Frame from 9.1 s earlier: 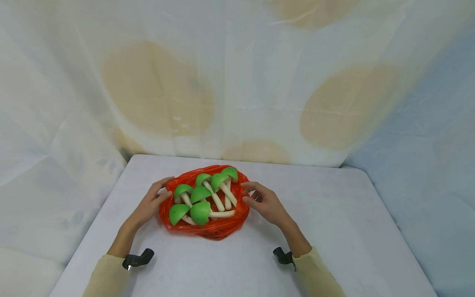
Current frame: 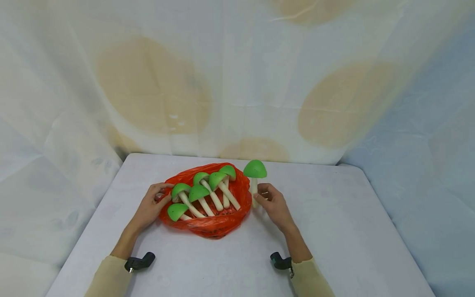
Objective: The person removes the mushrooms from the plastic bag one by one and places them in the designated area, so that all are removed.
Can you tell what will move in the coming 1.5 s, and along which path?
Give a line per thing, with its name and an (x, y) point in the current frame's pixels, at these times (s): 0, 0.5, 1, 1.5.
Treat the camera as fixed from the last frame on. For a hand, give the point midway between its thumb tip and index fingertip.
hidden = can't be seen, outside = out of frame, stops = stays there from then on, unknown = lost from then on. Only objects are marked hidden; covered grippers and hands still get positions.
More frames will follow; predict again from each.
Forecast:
green-capped toy mushroom: (255, 177) (260, 179) (260, 182) (260, 185)

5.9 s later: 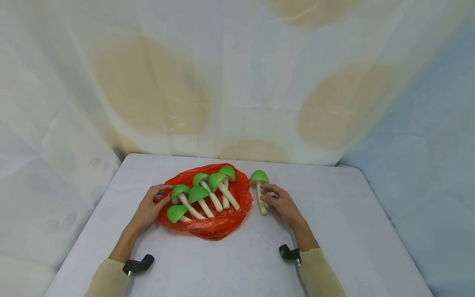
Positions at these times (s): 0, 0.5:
right hand: (261, 192) (253, 187)

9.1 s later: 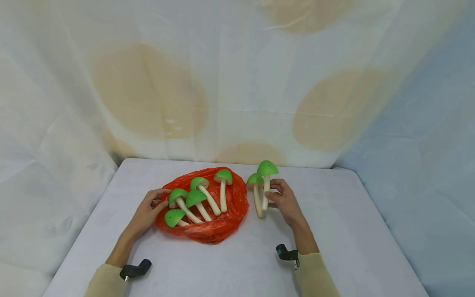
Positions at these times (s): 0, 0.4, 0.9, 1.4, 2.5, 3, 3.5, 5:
green-capped toy mushroom: (267, 181) (272, 182) (277, 183) (278, 183) (279, 188) (278, 189) (277, 189) (275, 191)
right hand: (268, 187) (274, 188) (278, 190) (280, 190) (281, 194) (279, 194) (279, 194) (275, 197)

